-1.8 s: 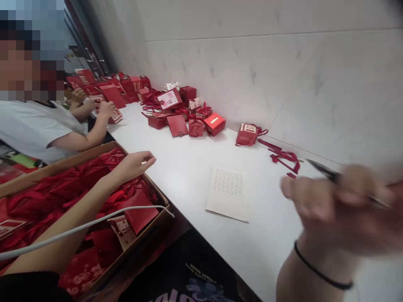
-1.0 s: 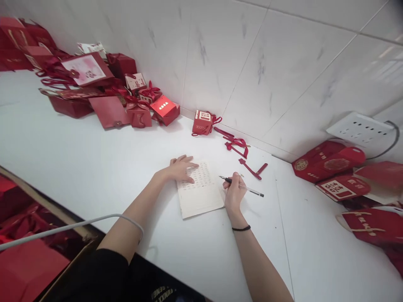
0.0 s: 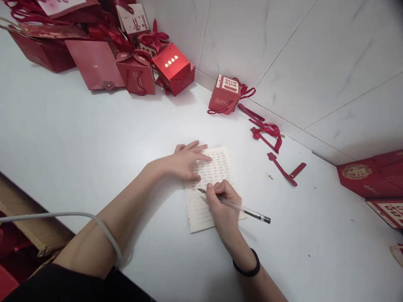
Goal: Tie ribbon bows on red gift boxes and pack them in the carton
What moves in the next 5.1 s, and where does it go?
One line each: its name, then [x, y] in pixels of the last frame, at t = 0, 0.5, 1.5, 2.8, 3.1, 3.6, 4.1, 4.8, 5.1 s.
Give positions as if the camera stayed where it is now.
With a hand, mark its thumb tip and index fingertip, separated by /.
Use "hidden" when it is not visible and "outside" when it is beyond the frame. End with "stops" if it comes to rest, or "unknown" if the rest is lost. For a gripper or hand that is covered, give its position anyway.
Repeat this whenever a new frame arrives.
clear pen with black tip: [234, 206] [226, 200] [229, 200] [236, 199] [263, 198] [239, 194] [238, 194] [242, 202] outside
matte red gift box with ribbon bow: hidden hidden hidden [97, 105] [97, 105] [97, 105] [115, 140] [140, 190] [136, 200]
left hand: [199, 180]/[211, 162] [200, 180]/[212, 162] [200, 180]/[212, 163] [199, 181]/[211, 162] [197, 181]/[207, 161] [119, 107]/[81, 80] unknown
right hand: [207, 186]/[218, 200] [204, 189]/[216, 201] [207, 188]/[219, 201] [211, 182]/[219, 197] [250, 170]/[232, 174] [227, 171]/[220, 182] [230, 174]/[220, 183] [234, 181]/[231, 184] [93, 272]/[95, 267]

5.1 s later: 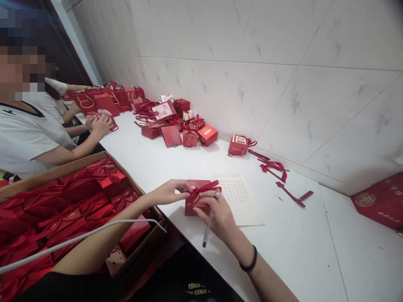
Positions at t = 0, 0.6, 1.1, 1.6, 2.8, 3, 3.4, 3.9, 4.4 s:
clear pen with black tip: [210, 218] [200, 217] [200, 214] [197, 219] [229, 196] [226, 198] [222, 206] [220, 209] [225, 216]
matte red gift box with ribbon bow: [196, 197] [199, 192] [199, 193] [202, 196] [205, 206] [204, 203] stops
left hand: [191, 194]/[192, 195] [196, 186]/[197, 184] [199, 185]/[199, 191] [202, 190]/[200, 192] [205, 196]/[203, 198] [204, 193]/[201, 196] stops
right hand: [199, 205]/[201, 201] [193, 204]/[191, 206] [201, 200]/[194, 205] [195, 204]/[192, 214] [219, 189]/[223, 188] [221, 194]/[221, 191] [220, 203]/[221, 201] [220, 205]/[222, 203] [226, 212]/[227, 210]

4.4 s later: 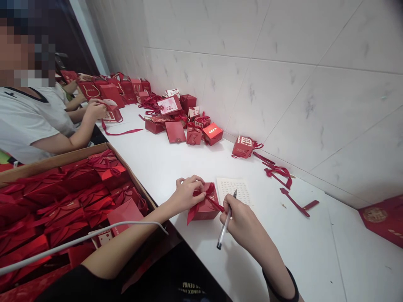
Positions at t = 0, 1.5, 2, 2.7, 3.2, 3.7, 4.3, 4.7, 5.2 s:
clear pen with black tip: [227, 221] [224, 200] [225, 200] [219, 197] [218, 197] [223, 199] [225, 197] [233, 206] [247, 197]
left hand: [204, 193]/[202, 196] [193, 189]/[188, 192] [194, 194]/[193, 193] [195, 196]/[189, 197] [197, 192]/[190, 195] [197, 187]/[189, 194] [195, 192]/[193, 190] [193, 190]/[192, 182] [200, 210]/[207, 185]
right hand: [227, 217]/[229, 215] [216, 193]/[217, 191] [217, 197]/[217, 191] [218, 191]/[215, 189] [219, 190]/[214, 188] [215, 189]/[214, 187] [216, 192]/[217, 192] [220, 201]/[222, 201] [238, 192]/[240, 193]

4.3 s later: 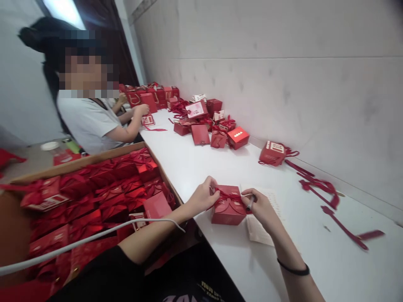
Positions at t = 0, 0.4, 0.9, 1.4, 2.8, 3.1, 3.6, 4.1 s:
clear pen with black tip: [251, 202] [259, 213] [275, 207] [269, 206] [297, 225] [309, 230] [299, 218] [286, 222]
matte red gift box with ribbon bow: [228, 206] [227, 206] [225, 204] [143, 167] hidden hidden hidden hidden
left hand: [219, 193]/[216, 191] [216, 190]/[216, 183] [223, 211]/[231, 188] [129, 159]/[139, 162] [173, 161]/[172, 152] [251, 178]/[250, 177] [259, 187]/[259, 190] [259, 187]/[259, 191]
right hand: [240, 196]/[241, 196] [245, 205]/[247, 206] [265, 199]/[267, 201] [264, 202]/[265, 201] [290, 203]/[282, 201] [296, 213]/[285, 216] [276, 201]/[279, 210] [265, 209]/[276, 222]

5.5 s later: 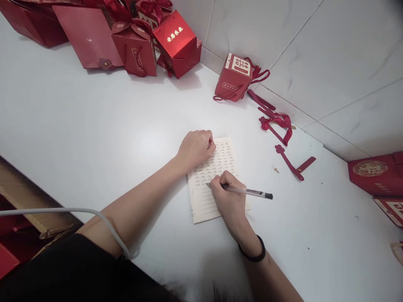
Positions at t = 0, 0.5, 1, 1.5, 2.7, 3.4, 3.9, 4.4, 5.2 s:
clear pen with black tip: [240, 190] [265, 180] [251, 175] [247, 172] [257, 183] [241, 194] [239, 196] [238, 195] hidden
shiny red gift box with gold lettering: [178, 44] [178, 44] [178, 44] [175, 43] [109, 165] [108, 198] [47, 181] outside outside
left hand: [209, 143]/[210, 147] [200, 134]/[202, 128] [201, 100]/[195, 79] [173, 57]/[154, 14] [97, 169]/[95, 124] [69, 179]/[90, 162] outside/[38, 138] unknown
right hand: [218, 179]/[230, 191] [248, 160]/[245, 176] [233, 160]/[234, 173] [232, 159]/[233, 172] [239, 164]/[232, 172] [228, 171]/[220, 176] [223, 174]/[219, 179] [223, 177]/[220, 180] unknown

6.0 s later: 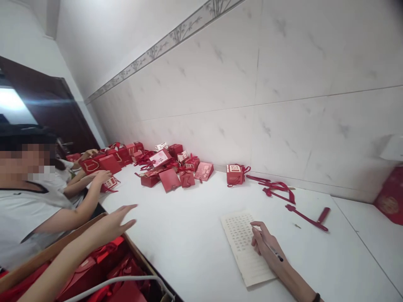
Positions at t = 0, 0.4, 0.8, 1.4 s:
clear pen with black tip: [269, 247] [273, 236] [275, 236] [275, 242]
left hand: [137, 220]/[139, 208] [235, 206]/[238, 202] [238, 211]/[241, 212] [239, 212]/[241, 213]
right hand: [251, 227]/[249, 228] [257, 223]/[257, 234] [255, 224]/[260, 231] [254, 236]/[268, 246]

